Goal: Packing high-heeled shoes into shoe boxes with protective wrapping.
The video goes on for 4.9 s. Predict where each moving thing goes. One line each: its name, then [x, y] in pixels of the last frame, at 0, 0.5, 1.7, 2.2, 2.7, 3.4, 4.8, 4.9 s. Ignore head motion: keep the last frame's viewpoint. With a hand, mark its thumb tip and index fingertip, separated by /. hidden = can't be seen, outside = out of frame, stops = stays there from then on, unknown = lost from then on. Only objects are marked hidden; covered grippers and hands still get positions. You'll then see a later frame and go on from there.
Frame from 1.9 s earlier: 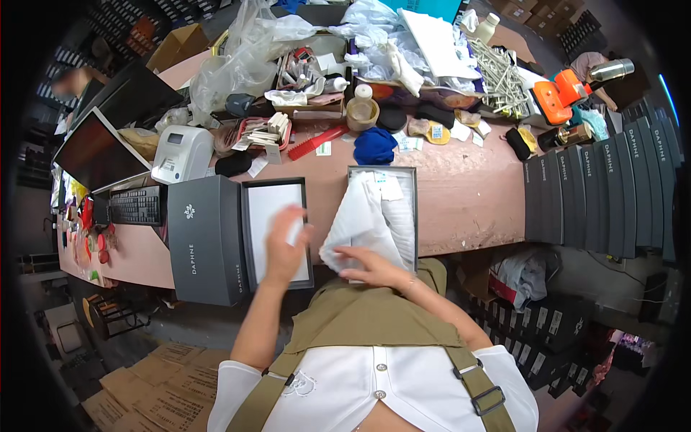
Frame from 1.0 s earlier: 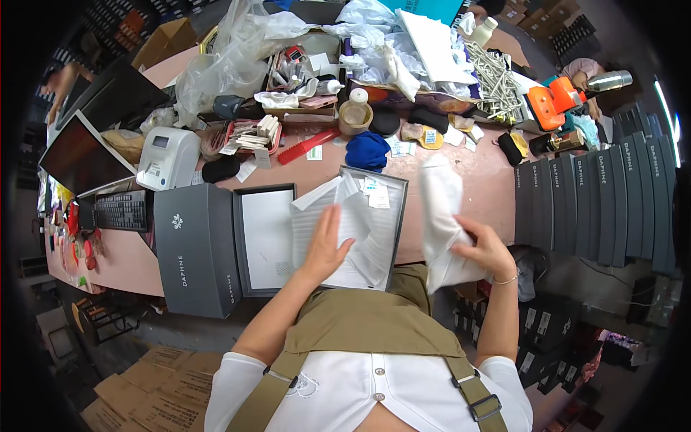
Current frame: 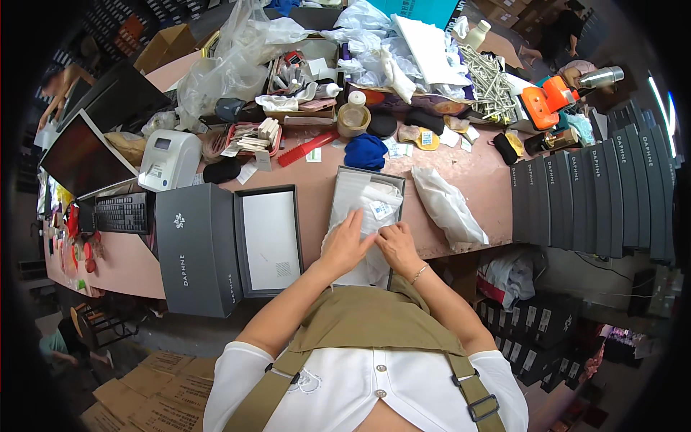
white ribbed foam wrapping sheet: [365, 216] [364, 226] [366, 230] [367, 228] [380, 219] [365, 221] stops
white fabric shoe bag: hidden hidden [365, 209] [365, 209] [370, 218] [355, 216] [312, 211] [319, 204]
bunch of small white packets and tags: [381, 207] [347, 219] [343, 213] [343, 213] [344, 212] hidden hidden hidden
left hand: [372, 236]/[364, 214] [354, 233]/[347, 221] [258, 213]/[253, 204] [333, 204]/[320, 185] [312, 196]/[336, 198] [350, 242]/[346, 220] [259, 240]/[279, 216] [257, 225]/[280, 208]
right hand: [381, 243]/[377, 237] [407, 235]/[406, 230] [325, 266]/[312, 245] [354, 271]/[350, 244] [412, 221]/[406, 209] [362, 204]/[350, 184] [362, 224]/[359, 215] [373, 221]/[371, 210]

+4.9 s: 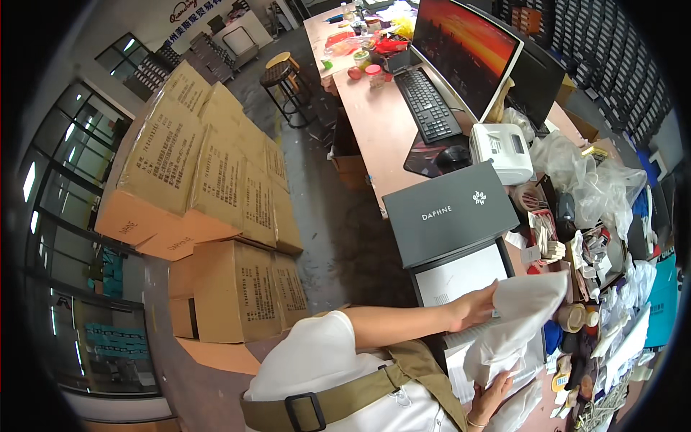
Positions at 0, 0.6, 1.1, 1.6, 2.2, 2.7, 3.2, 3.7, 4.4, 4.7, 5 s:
beige high-heeled shoe: hidden hidden hidden hidden hidden [523, 362] [503, 366] [525, 397] [525, 359] [522, 374] [532, 364]
beige high-heeled shoe: hidden [554, 403] [500, 390] [506, 352] [507, 365] stops
white fabric shoe bag: [518, 409] [518, 409] [518, 409] [518, 412] [526, 380] [489, 358] [482, 329] [475, 281] stops
white fabric shoe bag: [515, 324] [504, 351] [550, 368] stops
thin shoe support stick: hidden hidden hidden hidden hidden hidden [524, 417] [554, 423] [555, 418] hidden hidden
white foam strip: hidden hidden hidden hidden hidden hidden hidden hidden [536, 361] [532, 378] [540, 365]
left hand: [497, 282]/[508, 294] [469, 373]/[471, 371] [518, 385]/[513, 385] [499, 363]/[514, 328] [505, 383]/[519, 368] [502, 322]/[505, 335] [498, 280]/[500, 296] [498, 362]/[527, 336] [539, 353]/[539, 341] [535, 370]/[534, 356] [542, 363]/[543, 350]
right hand: [506, 372]/[508, 364] [527, 427]/[536, 424] [530, 405]/[550, 399] [504, 422]/[505, 424] [520, 390]/[515, 382] [476, 369]/[490, 358] [533, 403]/[533, 395] [550, 409]/[551, 405] [551, 420]/[559, 415] [606, 401]/[619, 396] outside/[546, 420]

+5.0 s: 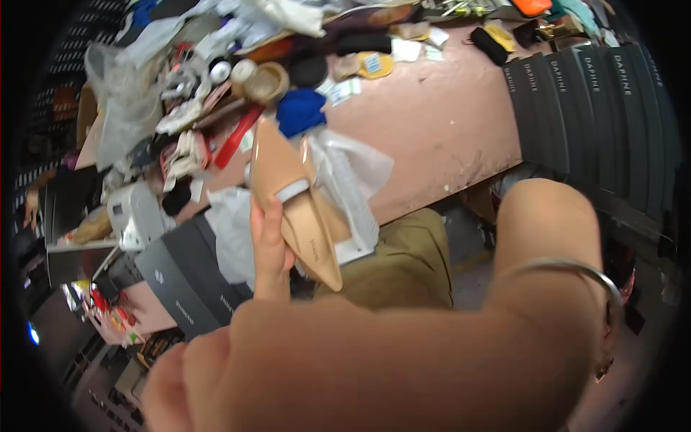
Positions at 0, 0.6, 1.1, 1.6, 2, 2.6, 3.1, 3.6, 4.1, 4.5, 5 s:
beige high-heeled shoe: [294, 203] [297, 269] [320, 258] [291, 248] [285, 248] [289, 250] [285, 250] [306, 267] [317, 248] [319, 260] [305, 262]
white foam strip: [292, 191] [290, 254] [290, 221] [290, 194] [283, 167] stops
crumpled white tissue wad: hidden hidden hidden [262, 256] [261, 234] [261, 195] stops
white pointed toe insert: hidden hidden hidden hidden [264, 238] [284, 193] [284, 193] [284, 193] [284, 193] [284, 193] [290, 189]
left hand: [282, 198]/[281, 173] [267, 257]/[282, 225] [288, 246]/[308, 229] [259, 249]/[275, 232] [255, 246]/[271, 229] [259, 249]/[277, 231] [247, 244]/[271, 224] [247, 219]/[262, 212] [262, 204]/[280, 196] [259, 210]/[277, 200] [268, 253]/[295, 237]
right hand: [324, 352]/[273, 364] [349, 413]/[323, 420] [303, 249]/[299, 244] [307, 204]/[303, 185] [295, 224]/[289, 209] [299, 228]/[291, 216] [245, 250]/[262, 233] [279, 284]/[281, 266] [286, 229]/[288, 213] [282, 241]/[279, 223] [302, 186]/[304, 167]

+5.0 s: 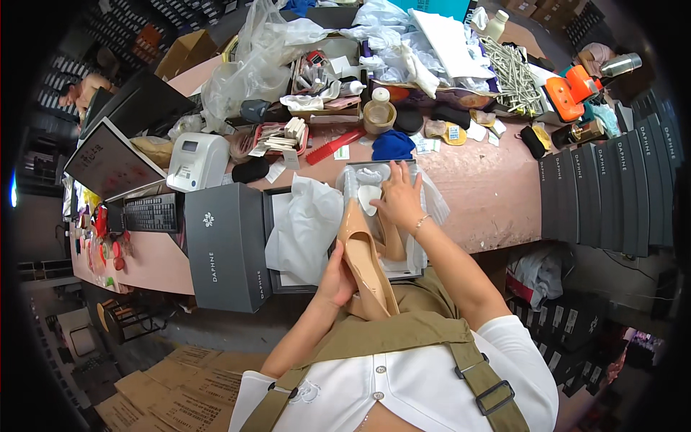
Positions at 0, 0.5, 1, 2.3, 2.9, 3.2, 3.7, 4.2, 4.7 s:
beige high-heeled shoe: [364, 260] [358, 252] [353, 256] [360, 248] [365, 257] [358, 255] [365, 245] [371, 243] [339, 238]
beige high-heeled shoe: [390, 228] [390, 228] [390, 228] [390, 228] [390, 228] [390, 228] [390, 228] [390, 228] [390, 213]
white foam strip: [383, 172] [383, 172] hidden [353, 249] [345, 238] [341, 232] [354, 222] [365, 221] [331, 211]
crumpled white tissue wad: [369, 175] [369, 175] [369, 175] [369, 175] [369, 175] [363, 200] [352, 248] [365, 231] [332, 219]
white pointed toe insert: [368, 199] [347, 238] [341, 239] [347, 230] hidden hidden hidden hidden hidden
left hand: [336, 241]/[361, 237] [325, 229]/[350, 224] [324, 236]/[353, 234] [348, 235]/[357, 230] [344, 234]/[354, 227] [331, 238]/[354, 237] [339, 227]/[360, 224] [350, 225]/[375, 224] [310, 219]/[327, 215]
right hand: [379, 200]/[385, 186] [354, 256]/[353, 254] [386, 177]/[389, 170] [366, 257]/[361, 239] [343, 232]/[332, 198] [373, 201]/[372, 182] [371, 249]/[369, 234] [363, 237]/[370, 195] [369, 234]/[383, 191]

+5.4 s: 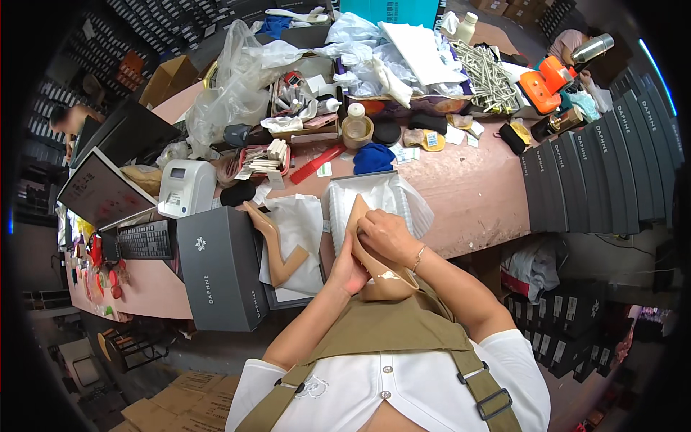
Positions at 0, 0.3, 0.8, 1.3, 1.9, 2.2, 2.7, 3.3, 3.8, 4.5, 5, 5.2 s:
beige high-heeled shoe: [375, 253] [366, 258] [367, 255] [352, 257] [354, 259] [370, 263] [364, 262] [373, 279] [375, 278] [364, 287] [340, 261] [341, 263]
crumpled white tissue wad: hidden hidden hidden [350, 249] [377, 208] stops
white pointed toe insert: hidden hidden hidden hidden hidden [339, 244] [373, 230] [373, 230] [373, 230] [373, 230] [366, 242] [362, 247]
left hand: [345, 231]/[368, 230] [342, 239]/[360, 238] [342, 241]/[358, 241] [327, 243]/[347, 240] [329, 246]/[347, 243] [323, 246]/[345, 242] [319, 246]/[340, 242] [318, 220]/[325, 221] [340, 211]/[346, 210] [326, 226]/[339, 223] [325, 251]/[339, 245] [326, 248]/[341, 242]
right hand: [363, 236]/[367, 229] [357, 242]/[360, 237] [353, 238]/[352, 231] [383, 238]/[378, 229] [353, 248]/[354, 242] [352, 255]/[352, 251] [321, 250]/[325, 238] [320, 261]/[322, 258] [350, 247]/[348, 226] [345, 285]/[333, 270] [373, 224]/[368, 214] [371, 242]/[370, 235]

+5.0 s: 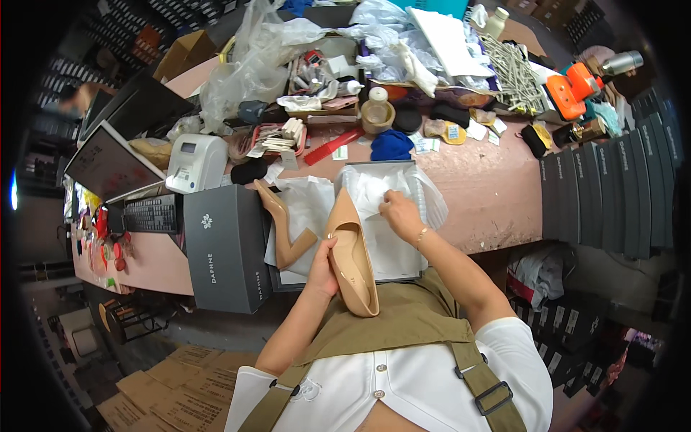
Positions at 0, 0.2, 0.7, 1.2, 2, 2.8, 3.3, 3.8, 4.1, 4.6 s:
beige high-heeled shoe: [283, 228] [283, 228] [283, 228] [283, 228] [283, 228] [283, 228] [283, 228] [283, 228] [280, 222] [297, 217]
beige high-heeled shoe: [352, 254] [361, 255] [369, 250] [353, 256] [362, 247] [365, 263] [357, 251] [376, 247] [381, 229] [377, 232]
crumpled white tissue wad: [392, 198] [392, 198] [392, 198] [392, 198] [392, 198] [392, 198] [357, 246] [375, 231] [378, 218] [378, 221]
white pointed toe insert: [378, 231] [374, 237] [361, 235] [352, 242] hidden hidden hidden hidden hidden hidden
white foam strip: hidden hidden hidden hidden [360, 229] [355, 227] [352, 226] [372, 223] [376, 210] [375, 213]
left hand: [335, 238]/[350, 232] [337, 234]/[353, 230] [361, 243]/[359, 229] [353, 251]/[344, 237] [357, 243]/[351, 223] [356, 253]/[346, 229] [346, 237]/[345, 231] [367, 237]/[364, 227] [297, 241]/[279, 229] [296, 235]/[299, 217]
right hand: [387, 213]/[382, 202] [384, 232]/[383, 225] [370, 241]/[366, 227] [386, 201]/[374, 182] [369, 234]/[366, 220] [356, 232]/[343, 202] [371, 247]/[370, 238] [372, 231]/[380, 188] [381, 215]/[383, 185] [388, 243]/[381, 236]

